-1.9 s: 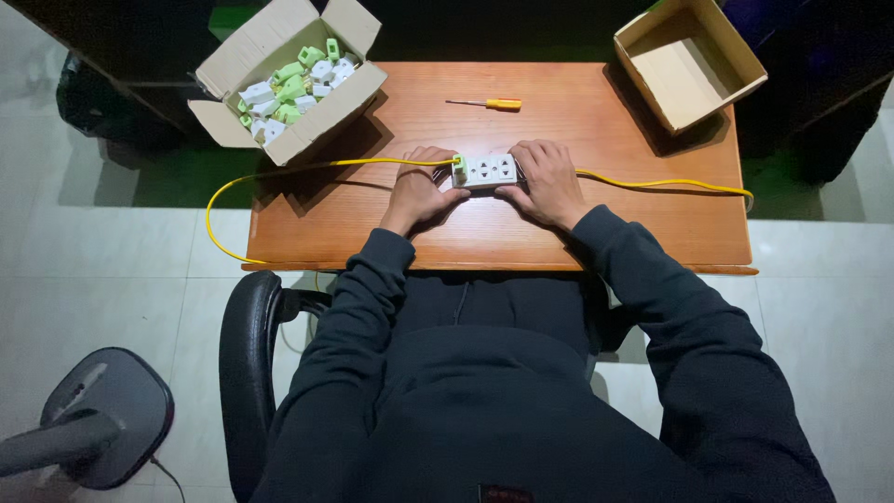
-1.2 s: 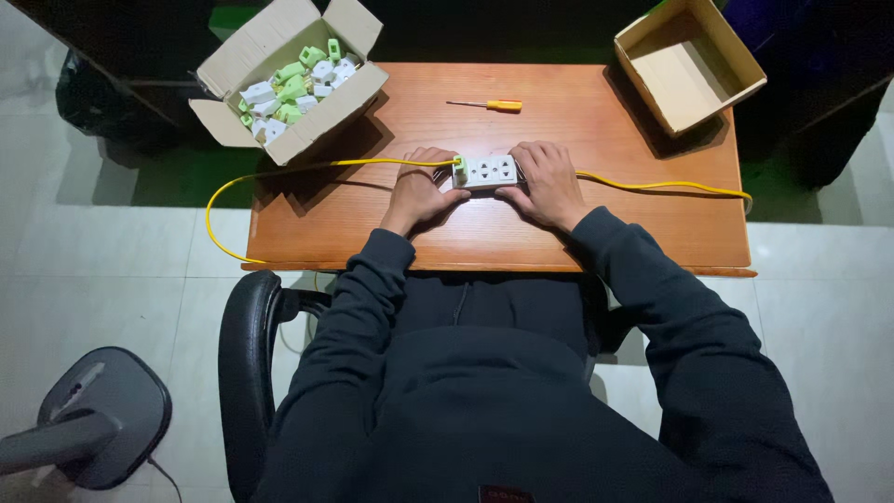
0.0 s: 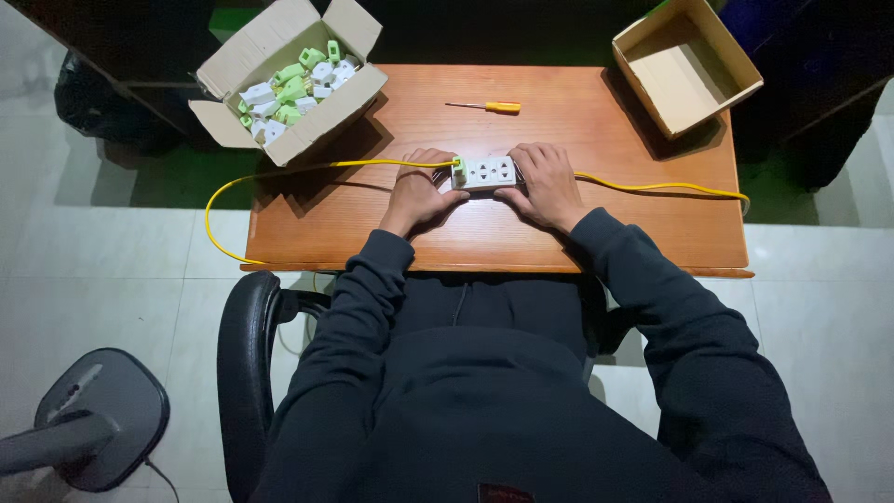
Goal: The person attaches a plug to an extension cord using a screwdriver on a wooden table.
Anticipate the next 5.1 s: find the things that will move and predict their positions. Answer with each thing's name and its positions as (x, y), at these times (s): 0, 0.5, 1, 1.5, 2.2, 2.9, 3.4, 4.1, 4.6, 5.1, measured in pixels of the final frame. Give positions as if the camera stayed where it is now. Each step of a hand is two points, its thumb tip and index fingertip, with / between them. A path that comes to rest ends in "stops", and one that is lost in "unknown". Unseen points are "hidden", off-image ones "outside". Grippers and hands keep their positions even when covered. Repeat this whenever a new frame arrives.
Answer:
green plug on yellow cord: (458, 169) (458, 169) (458, 169) (458, 169) (458, 169) (458, 169) (460, 168) (461, 158) (480, 160) (487, 161)
left hand: (463, 198)/(459, 161) (464, 198)/(460, 161) (464, 198)/(459, 161) (465, 198)/(460, 161) (465, 199)/(459, 161) (466, 198)/(460, 160) (463, 185)/(458, 157) (467, 163)/(462, 144) (488, 168)/(487, 147) (495, 175)/(491, 153)

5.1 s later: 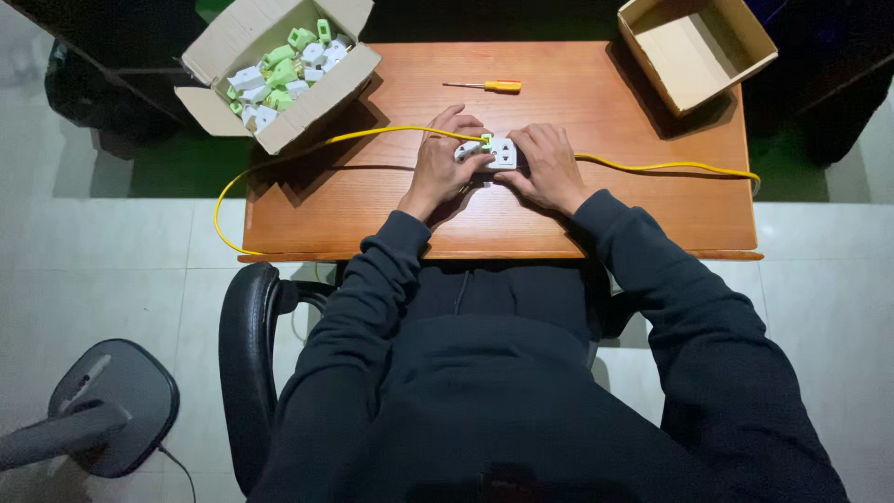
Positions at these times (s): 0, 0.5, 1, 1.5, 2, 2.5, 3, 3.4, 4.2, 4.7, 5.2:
left hand: (495, 158)/(490, 135) (459, 180)/(459, 142) stops

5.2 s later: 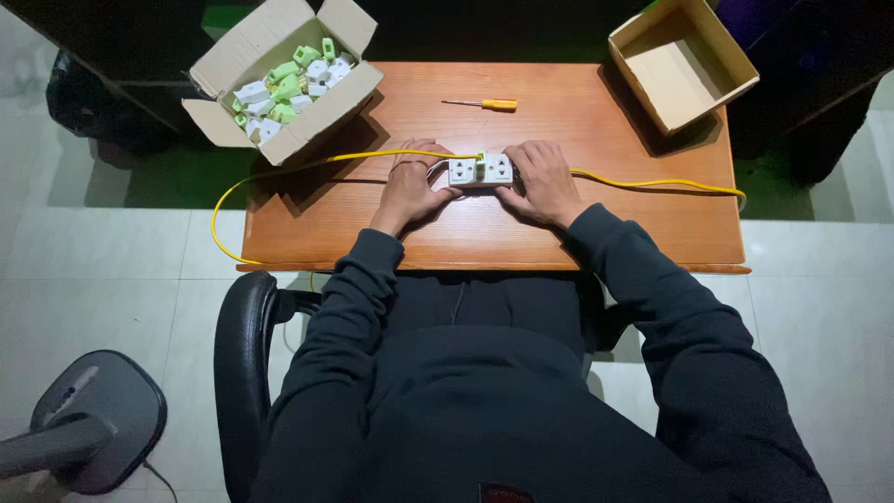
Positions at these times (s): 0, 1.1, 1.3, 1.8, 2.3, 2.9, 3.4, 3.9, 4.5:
left hand: (456, 192)/(455, 159) (454, 191)/(455, 159) (451, 193)/(454, 161) (452, 192)/(453, 161) (456, 191)/(456, 159) (453, 192)/(454, 161) (453, 193)/(455, 161) (479, 183)/(473, 145) (489, 169)/(483, 153)

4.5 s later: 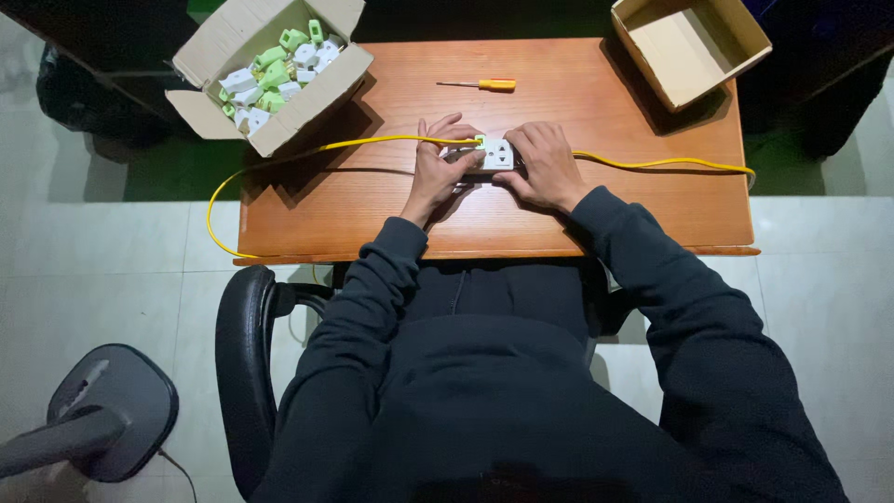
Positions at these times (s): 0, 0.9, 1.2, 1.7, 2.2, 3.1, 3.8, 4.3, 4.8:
green plug on yellow cord: (479, 147) (478, 148) (447, 127) (477, 142) (489, 148) (463, 129) (456, 126) (459, 128) (462, 135)
white power strip: (482, 155) (488, 157) (518, 138) (570, 130) stops
yellow-handled screwdriver: (481, 84) (481, 84) (481, 84) (481, 84) (481, 84) (476, 83) (514, 127) (500, 140) (496, 149)
left hand: (487, 154)/(480, 137) (486, 153)/(482, 138) (448, 127)/(442, 113) (458, 142)/(466, 130) (473, 163)/(480, 143) (464, 137)/(458, 132) (461, 140)/(453, 132) (461, 139)/(454, 132) (470, 147)/(461, 138)
right hand: (494, 177)/(504, 139) (489, 178)/(502, 141) (525, 158)/(545, 128) (579, 158)/(600, 125) (495, 147)/(491, 133) (496, 93)/(484, 74) (515, 126)/(513, 123) (502, 138)/(504, 137) (497, 144)/(505, 154)

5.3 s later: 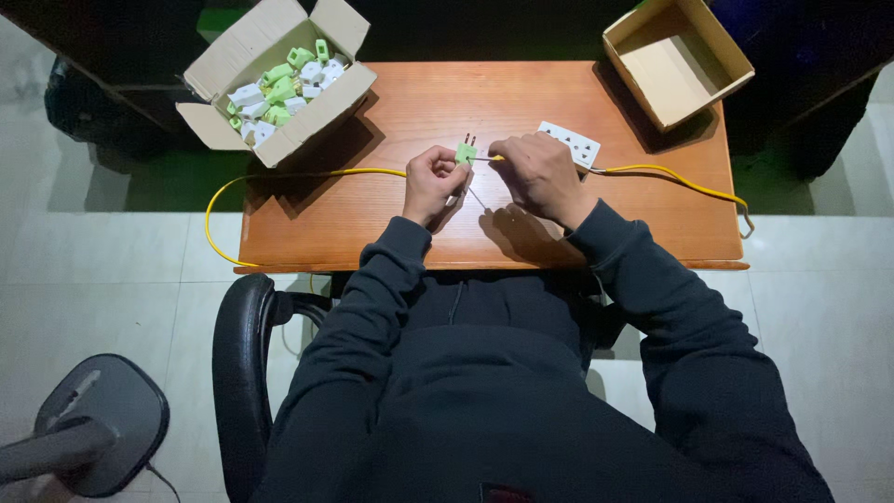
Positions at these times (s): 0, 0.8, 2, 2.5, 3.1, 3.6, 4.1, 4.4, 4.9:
yellow-handled screwdriver: (499, 159) (500, 158) (499, 163) (501, 160) (499, 164) (499, 162) (500, 160) (503, 157) (509, 139)
right hand: (495, 156)/(490, 151) (485, 174)/(491, 145) (492, 170)/(489, 144) (500, 161)/(497, 142) (492, 174)/(485, 146) (498, 163)/(493, 145) (487, 175)/(490, 141) (490, 172)/(492, 137) (513, 141)/(510, 133)

